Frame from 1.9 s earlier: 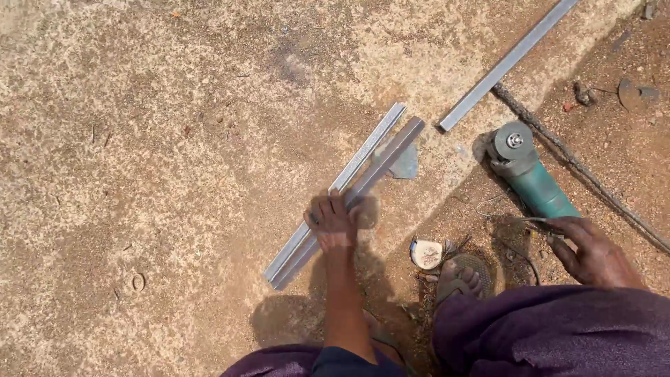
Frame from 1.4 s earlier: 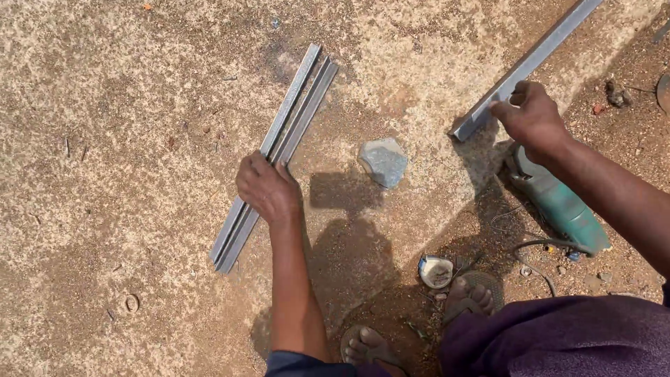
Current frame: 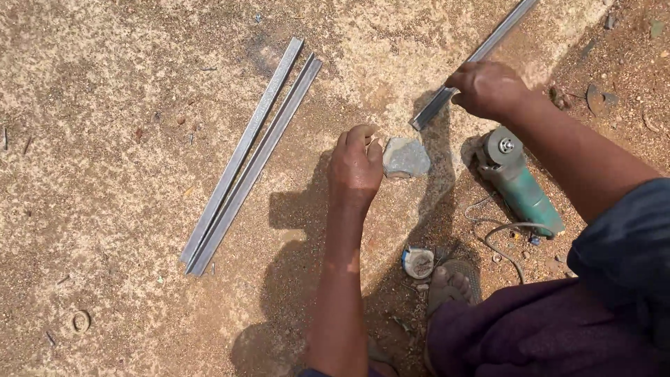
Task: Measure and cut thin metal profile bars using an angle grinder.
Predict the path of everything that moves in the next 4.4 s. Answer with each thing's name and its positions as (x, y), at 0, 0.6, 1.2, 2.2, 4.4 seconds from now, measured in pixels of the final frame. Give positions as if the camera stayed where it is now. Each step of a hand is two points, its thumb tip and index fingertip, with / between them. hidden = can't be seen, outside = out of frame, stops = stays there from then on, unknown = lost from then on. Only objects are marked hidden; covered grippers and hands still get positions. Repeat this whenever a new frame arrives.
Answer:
long metal profile bar: (484, 52) (511, 72) (454, 133) (413, 144) (372, 169)
flat blue-grey stone: (405, 157) (421, 180) stops
blue and white tape measure: (418, 262) (418, 262) (418, 262) (468, 216) hidden
left hand: (374, 145)/(369, 130) (362, 151)/(356, 140) (366, 200)/(352, 198) (361, 230)/(347, 212) (443, 248)/(440, 240)
right hand: (455, 97)/(450, 83) (473, 121)/(474, 119) (425, 238)/(407, 230) (466, 221)/(452, 197) (535, 144)/(534, 135)

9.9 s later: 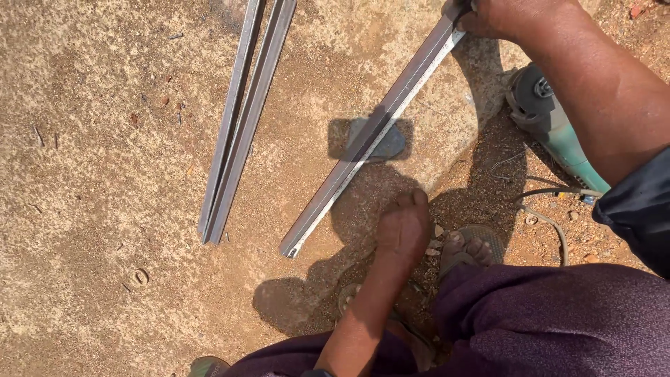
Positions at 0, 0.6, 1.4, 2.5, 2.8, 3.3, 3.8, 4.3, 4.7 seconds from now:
long metal profile bar: (403, 84) (403, 84) (403, 84) (403, 84) (440, 119) (406, 78) (402, 59) stops
teal angle grinder: (560, 131) (560, 131) (562, 131) outside (565, 134) (528, 64) (537, 53) (564, 46) (543, 53)
left hand: (415, 215)/(415, 201) (440, 194)/(434, 193) (488, 216)/(474, 189) (616, 294)/(597, 217) (370, 186)/(358, 160) (347, 154)/(338, 146) (341, 139)/(337, 138) (343, 141)/(336, 132) (347, 140)/(343, 135)

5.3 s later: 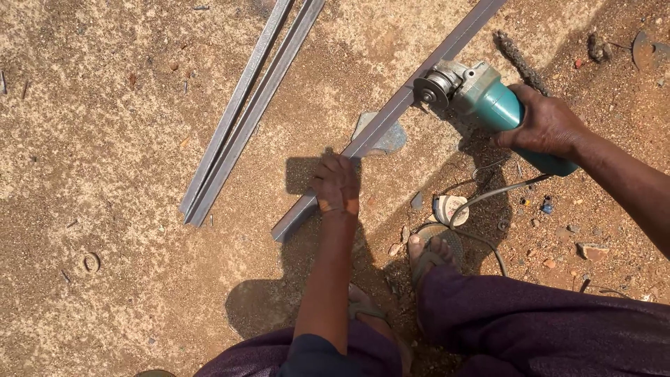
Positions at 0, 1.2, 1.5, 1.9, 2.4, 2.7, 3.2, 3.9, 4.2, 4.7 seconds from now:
teal angle grinder: (498, 109) (490, 102) (494, 103) (493, 98) (493, 95) (490, 93) (493, 90) (503, 92) stops
left hand: (341, 173)/(332, 163) (341, 160)/(342, 170) (339, 154)/(343, 169) (341, 167)/(343, 168) (337, 166)/(339, 163) (335, 160)/(338, 160) stops
right hand: (493, 147)/(509, 91) (491, 141)/(505, 84) (494, 141)/(508, 85) (496, 137)/(507, 85) (498, 134)/(509, 80) (495, 132)/(507, 80) (495, 128)/(511, 72) (506, 130)/(520, 77) (501, 129)/(515, 74) (500, 131)/(514, 75)

